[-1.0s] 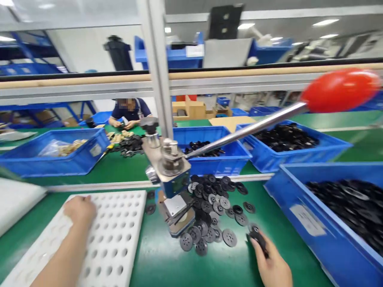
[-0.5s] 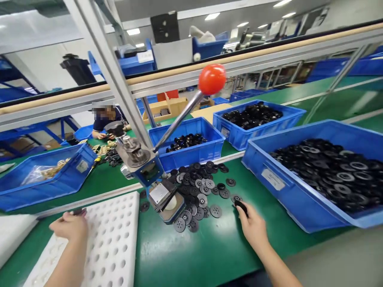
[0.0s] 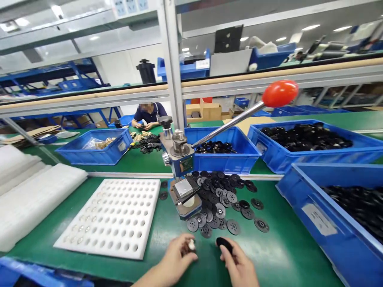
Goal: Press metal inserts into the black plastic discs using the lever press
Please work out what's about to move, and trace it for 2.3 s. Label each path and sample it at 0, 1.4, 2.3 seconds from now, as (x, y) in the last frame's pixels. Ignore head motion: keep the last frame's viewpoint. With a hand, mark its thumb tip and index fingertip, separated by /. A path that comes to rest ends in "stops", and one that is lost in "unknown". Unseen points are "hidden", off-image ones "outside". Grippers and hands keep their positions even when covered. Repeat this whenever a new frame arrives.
black plastic disc: (224, 245) (198, 251) (199, 247)
small metal insert: (191, 245) hidden (200, 246)
left hand: (199, 255)/(195, 243) (202, 261)/(199, 268) (203, 254)/(200, 258)
right hand: (223, 248)/(221, 237) (198, 283)/(198, 244) (221, 214)/(221, 196)

